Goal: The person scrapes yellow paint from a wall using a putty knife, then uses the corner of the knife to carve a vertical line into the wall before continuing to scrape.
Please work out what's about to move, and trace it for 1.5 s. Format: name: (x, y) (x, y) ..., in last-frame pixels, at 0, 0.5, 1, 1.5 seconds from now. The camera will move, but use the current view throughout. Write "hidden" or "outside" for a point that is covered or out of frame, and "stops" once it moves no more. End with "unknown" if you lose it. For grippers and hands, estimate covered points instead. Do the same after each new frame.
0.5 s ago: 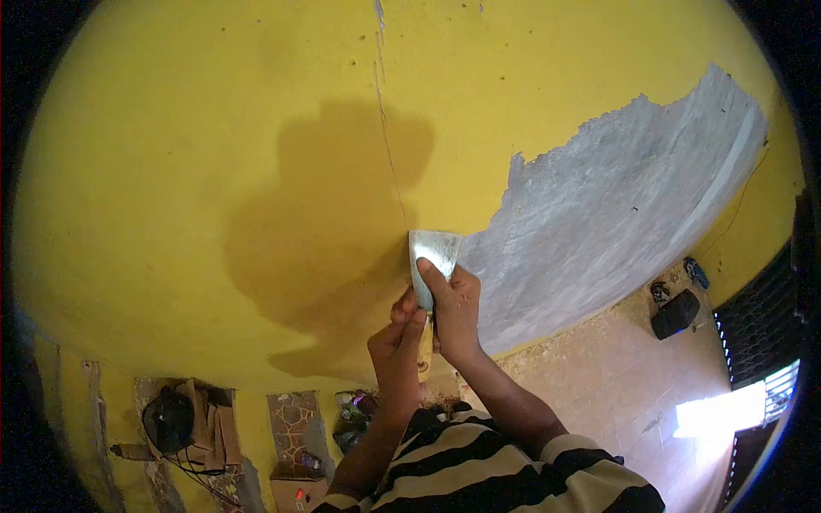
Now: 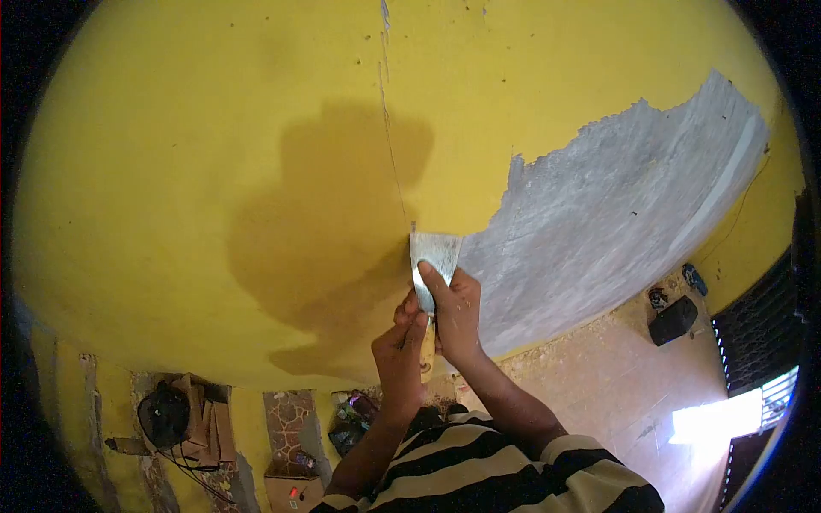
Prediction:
metal putty knife with yellow handle: (431, 287) (429, 296) (429, 269) (429, 282)

